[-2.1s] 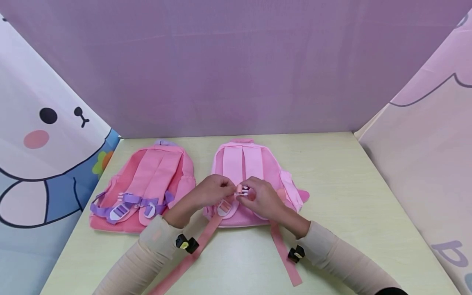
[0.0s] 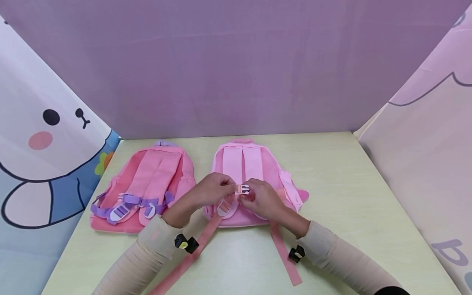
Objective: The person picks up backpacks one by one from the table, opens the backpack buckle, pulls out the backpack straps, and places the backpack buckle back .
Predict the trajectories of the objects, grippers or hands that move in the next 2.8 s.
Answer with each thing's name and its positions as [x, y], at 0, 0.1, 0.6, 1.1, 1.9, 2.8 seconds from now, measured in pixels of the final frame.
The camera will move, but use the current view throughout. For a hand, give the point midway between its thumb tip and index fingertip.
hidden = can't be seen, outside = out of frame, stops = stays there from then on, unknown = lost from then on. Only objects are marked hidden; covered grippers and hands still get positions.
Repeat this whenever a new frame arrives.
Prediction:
light pink backpack's chest strap with buckle: [242, 189] [242, 189] [243, 191] [243, 190] [242, 187] [236, 199]
left hand: [235, 190] [235, 190] [236, 191] [236, 191] [235, 189] [229, 199]
right hand: [238, 197] [238, 197] [238, 196] [238, 195] [238, 191] [240, 214]

